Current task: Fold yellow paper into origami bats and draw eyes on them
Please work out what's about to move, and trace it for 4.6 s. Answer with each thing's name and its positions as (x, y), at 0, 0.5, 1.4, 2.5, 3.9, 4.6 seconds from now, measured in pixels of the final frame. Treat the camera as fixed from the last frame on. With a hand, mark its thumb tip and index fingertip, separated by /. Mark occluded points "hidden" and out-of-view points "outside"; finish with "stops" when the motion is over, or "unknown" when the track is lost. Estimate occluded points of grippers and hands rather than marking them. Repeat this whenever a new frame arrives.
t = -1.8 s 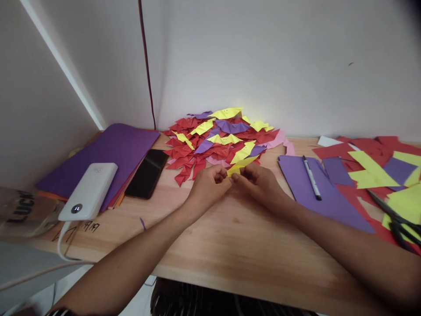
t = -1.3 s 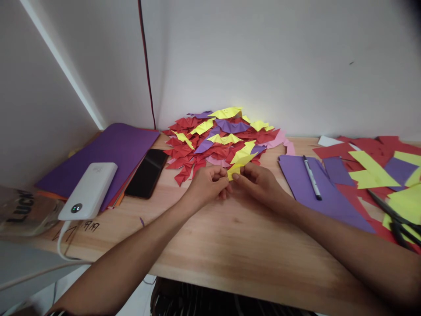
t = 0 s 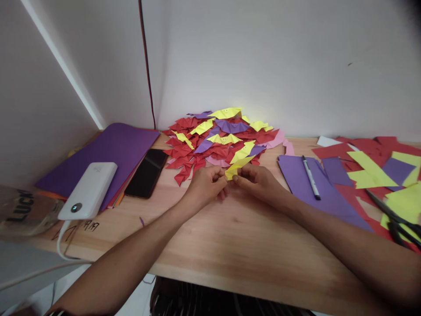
yellow folded paper: (237, 168) (237, 168) (237, 167) (242, 162) (230, 170) (226, 178)
left hand: (226, 182)/(227, 183) (227, 181)/(228, 184) (225, 181)/(227, 183) (223, 177)/(222, 180) (225, 169)/(224, 167) (221, 172)/(223, 171)
right hand: (235, 178)/(235, 181) (234, 179)/(236, 183) (235, 178)/(237, 183) (238, 168)/(249, 180) (237, 170)/(239, 174) (235, 176)/(230, 174)

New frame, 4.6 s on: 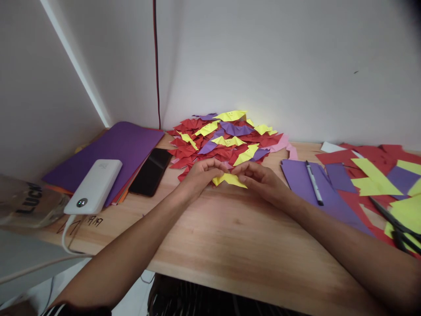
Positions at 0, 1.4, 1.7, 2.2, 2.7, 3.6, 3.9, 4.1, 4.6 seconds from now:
left hand: (225, 174)/(227, 172) (228, 174)/(230, 177) (228, 175)/(231, 178) (230, 178)/(230, 178) (232, 178)/(231, 180) (231, 177)/(230, 179) (231, 175)/(230, 177) (230, 176)/(230, 177) (230, 175)/(233, 175)

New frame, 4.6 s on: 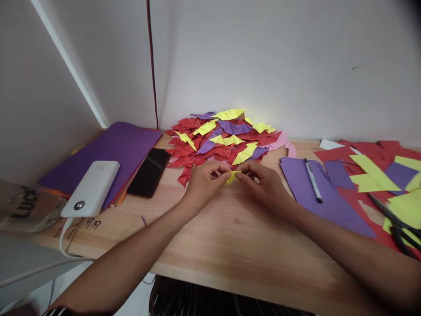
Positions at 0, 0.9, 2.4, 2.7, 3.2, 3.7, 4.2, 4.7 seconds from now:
yellow folded paper: (232, 176) (232, 168) (226, 169) (227, 169) (229, 166) (229, 165) stops
left hand: (229, 175)/(232, 175) (232, 173)/(235, 178) (225, 167)/(225, 173) (227, 168)/(227, 173) (233, 173)/(228, 171) (230, 176)/(226, 152) (232, 176)/(225, 159) (233, 176)/(229, 182)
right hand: (238, 175)/(238, 177) (246, 170)/(242, 171) (241, 179)/(235, 182) (239, 180)/(236, 183) (240, 179)/(237, 181) (238, 175)/(238, 176) stops

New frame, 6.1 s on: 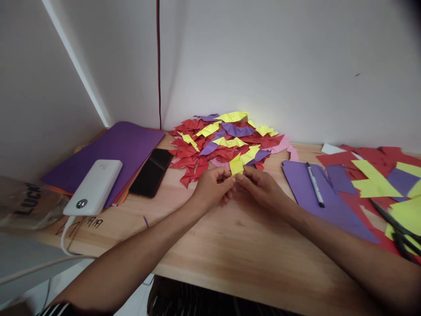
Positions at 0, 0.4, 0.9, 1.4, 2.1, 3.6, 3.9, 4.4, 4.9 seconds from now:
left hand: (235, 180)/(232, 184) (235, 181)/(232, 186) (235, 179)/(232, 184) (233, 180)/(233, 185) (234, 181)/(231, 187) (231, 173)/(233, 181) (229, 173)/(231, 182) (231, 177)/(235, 170) (231, 174)/(232, 173)
right hand: (237, 176)/(241, 186) (237, 176)/(245, 185) (236, 177)/(245, 185) (238, 176)/(245, 184) (237, 180)/(241, 184) (243, 177)/(242, 176) (241, 177)/(241, 177) (241, 175)/(241, 172) (244, 168)/(241, 176)

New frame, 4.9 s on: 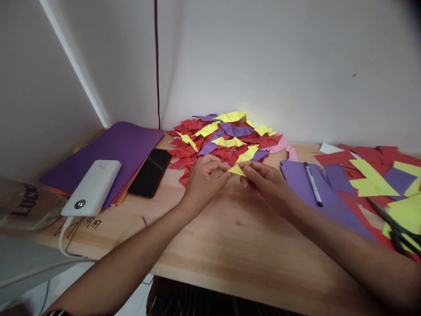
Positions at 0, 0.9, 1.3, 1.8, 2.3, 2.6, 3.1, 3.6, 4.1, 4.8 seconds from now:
yellow folded paper: (236, 170) (233, 180) (233, 167) (232, 170) (232, 171) (233, 173) (234, 172) (233, 168) stops
left hand: (230, 174)/(231, 173) (228, 172)/(233, 168) (227, 164)/(228, 163) (234, 174)/(228, 169) (233, 176)/(233, 172) (232, 181)/(238, 172) (230, 167)/(227, 173) (231, 172)/(233, 179) (233, 173)/(236, 177) (230, 170)/(230, 177)
right hand: (243, 168)/(240, 176) (241, 170)/(243, 175) (244, 169)/(247, 172) (240, 174)/(242, 176) (239, 176)/(241, 179) (240, 176)/(244, 179) (243, 177)/(240, 178) (241, 175)/(241, 177) (239, 172)/(243, 173) (243, 176)/(236, 172)

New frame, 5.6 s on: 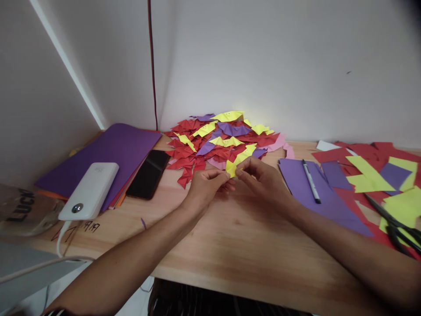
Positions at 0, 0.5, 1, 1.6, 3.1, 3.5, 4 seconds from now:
yellow folded paper: (231, 169) (232, 170) (232, 171) (231, 169) (251, 213) (251, 216) (254, 213)
left hand: (231, 175)/(233, 180) (230, 177)/(234, 181) (233, 179)/(235, 184) (236, 180)/(235, 184) (250, 229)/(244, 231) (249, 229)/(242, 233) (244, 227)/(240, 230)
right hand: (238, 172)/(239, 174) (238, 173)/(239, 177) (239, 175)/(241, 178) (238, 175)/(239, 177) (255, 230)/(259, 235) (253, 230)/(258, 235) (249, 226)/(250, 224)

